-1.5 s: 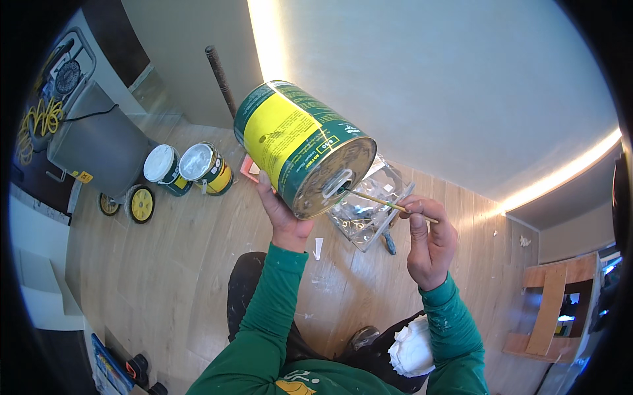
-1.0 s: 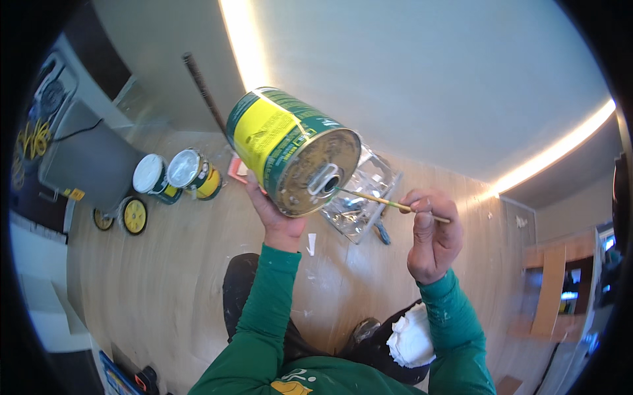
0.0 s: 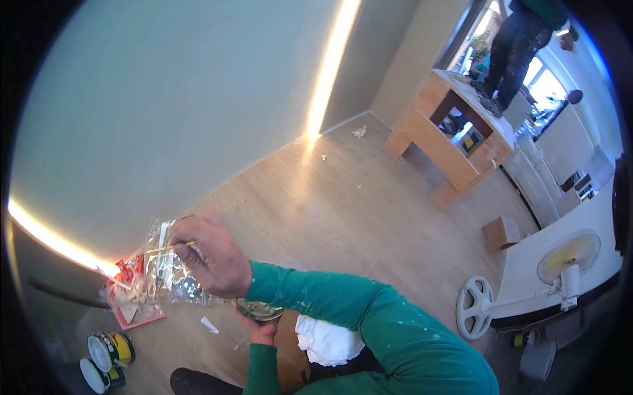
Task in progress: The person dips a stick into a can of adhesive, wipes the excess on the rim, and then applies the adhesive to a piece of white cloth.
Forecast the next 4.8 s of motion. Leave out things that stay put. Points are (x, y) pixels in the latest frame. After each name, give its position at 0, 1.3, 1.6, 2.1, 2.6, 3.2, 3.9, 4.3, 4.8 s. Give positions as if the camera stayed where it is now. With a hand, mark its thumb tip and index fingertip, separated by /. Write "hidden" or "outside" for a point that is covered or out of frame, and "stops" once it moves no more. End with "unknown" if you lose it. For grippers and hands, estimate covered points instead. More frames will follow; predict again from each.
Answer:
green and yellow metal can: (260, 308) (250, 288) (247, 295) (247, 295) (247, 295) (247, 295) hidden hidden hidden
thin yellow brush stick: (178, 246) (185, 243) (185, 237) (160, 279) (176, 313) hidden hidden hidden hidden
white cloth: (329, 340) (329, 340) (329, 340) (324, 339) (304, 382) outside hidden hidden hidden
left hand: (233, 301)/(255, 286) (236, 306)/(253, 288) (272, 311)/(285, 305) (328, 335)/(317, 332) (356, 338)/(340, 340) outside unknown
right hand: (179, 248)/(180, 240) (197, 243)/(195, 235) (201, 235)/(197, 227) (178, 284)/(171, 276) (186, 307)/(185, 305) (315, 230)/(307, 267) unknown

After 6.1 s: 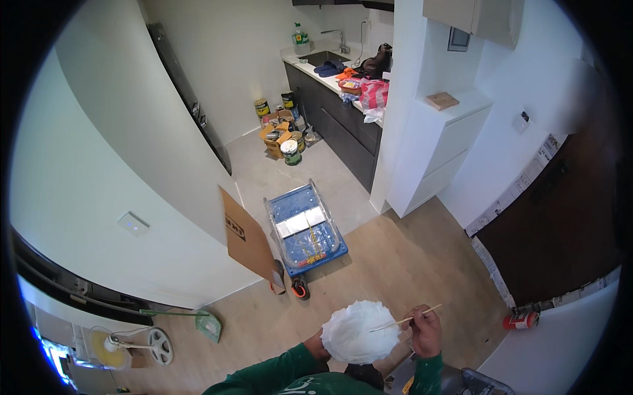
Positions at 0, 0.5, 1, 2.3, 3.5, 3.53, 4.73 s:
thin yellow brush stick: (405, 319) (427, 283) (409, 204) (322, 101) (279, 86) (277, 86) (263, 86)
white cloth: (360, 333) (387, 315) (366, 239) (331, 136) (274, 104) (272, 104) (253, 92)
left hand: (350, 326)/(363, 317) (387, 297)/(390, 305) (357, 228)/(367, 226) (317, 130)/(324, 129) (273, 103)/(273, 105) (271, 103)/(271, 105) (252, 92)/(253, 93)
right hand: (418, 311)/(412, 313) (423, 283)/(420, 286) (413, 194)/(410, 200) (321, 100)/(322, 106) (279, 86)/(277, 88) (277, 86)/(276, 88) (264, 85)/(262, 88)

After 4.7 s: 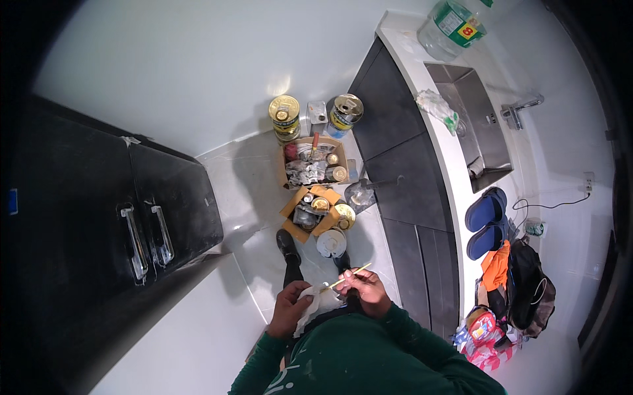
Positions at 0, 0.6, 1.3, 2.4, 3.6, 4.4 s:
thin yellow brush stick: (347, 276) (324, 275) (335, 274) (303, 283) (381, 279) (460, 347)
white cloth: (316, 304) (292, 301) (302, 293) (280, 275) (336, 271) (441, 332)
left hand: (311, 299)/(311, 288) (278, 289)/(285, 280) (300, 287)/(297, 278) (267, 269)/(269, 259) (329, 265)/(328, 257) (448, 327)/(447, 327)
right hand: (349, 273)/(342, 280) (330, 268)/(325, 275) (332, 272)/(330, 278) (305, 293)/(296, 287) (388, 278)/(380, 275) (460, 350)/(459, 347)

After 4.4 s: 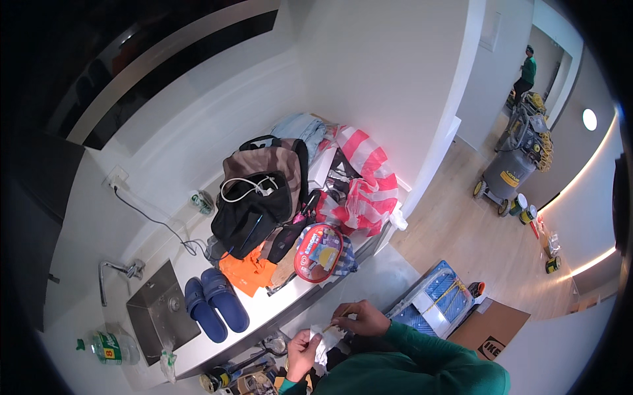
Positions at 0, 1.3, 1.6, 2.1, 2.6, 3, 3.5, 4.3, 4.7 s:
thin yellow brush stick: (333, 323) (360, 283) (419, 286) (468, 288) (508, 241) (514, 195) (534, 193) (569, 224) (584, 241)
white cloth: (325, 344) (324, 297) (382, 297) (459, 280) (483, 233) (491, 197) (513, 189) (560, 207) (572, 237)
left hand: (318, 337)/(319, 336) (309, 286)/(316, 285) (381, 282)/(386, 279) (461, 269)/(465, 269) (485, 221)/(486, 227) (495, 195)/(495, 198) (513, 180)/(513, 186) (562, 203)/(562, 206) (573, 231)/(572, 236)
right hand: (337, 322)/(335, 321) (363, 282)/(357, 284) (419, 285)/(412, 286) (473, 288)/(466, 284) (508, 239)/(505, 239) (514, 194)/(512, 196) (537, 194)/(533, 194) (572, 227)/(569, 226) (584, 240)/(583, 240)

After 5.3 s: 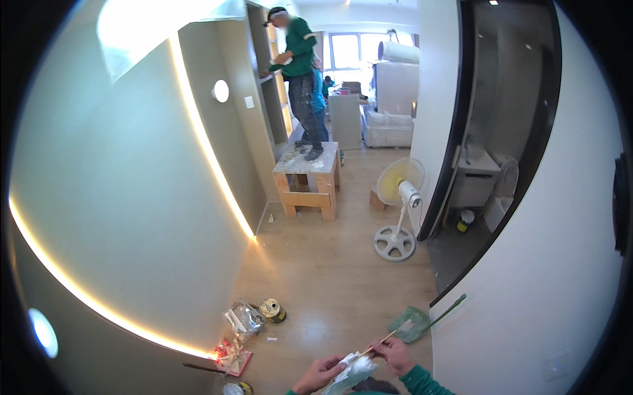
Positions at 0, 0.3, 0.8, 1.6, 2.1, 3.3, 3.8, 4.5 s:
thin yellow brush stick: (374, 347) (375, 297) (356, 219) (361, 152) (358, 133) (375, 107) (386, 102) (402, 99)
white cloth: (351, 371) (349, 323) (332, 246) (339, 166) (346, 143) (366, 113) (374, 105) (393, 100)
left hand: (344, 365)/(351, 359) (343, 314)/(348, 310) (331, 240)/(333, 236) (336, 163)/(337, 162) (342, 141)/(344, 142) (365, 112)/(366, 112) (373, 104)/(374, 104) (394, 98)/(395, 99)
right hand: (374, 345)/(369, 348) (375, 295)/(369, 296) (348, 220)/(346, 223) (356, 152)/(355, 154) (351, 134)/(350, 136) (371, 106)/(371, 108) (383, 101)/(382, 102) (398, 96)/(398, 98)

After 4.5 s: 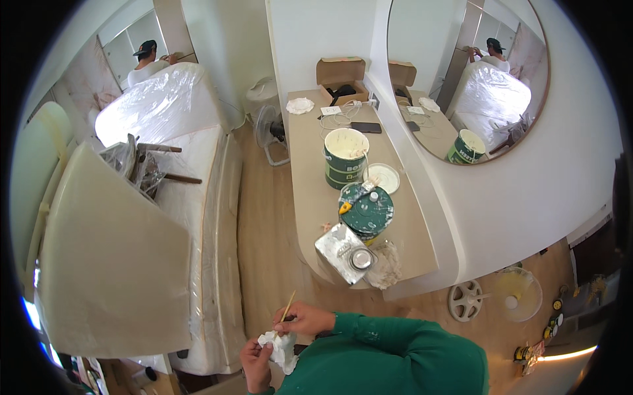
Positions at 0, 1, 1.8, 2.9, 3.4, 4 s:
thin yellow brush stick: (286, 311) (260, 237) (271, 108) (280, 29) (273, 41) (268, 46)
white cloth: (280, 350) (192, 221) (220, 153) (255, 90) (297, 71) (303, 59)
cardboard box marked POG: hidden hidden hidden (280, 30) (294, 29) (297, 27)
left hand: (268, 345)/(267, 339) (187, 212)/(190, 210) (216, 145)/(218, 146) (259, 84)/(261, 86) (301, 58)/(302, 66) (307, 48)/(312, 52)
right hand: (277, 329)/(276, 330) (256, 235)/(260, 237) (271, 107)/(270, 109) (277, 33)/(290, 27) (273, 46)/(282, 42) (270, 52)/(279, 50)

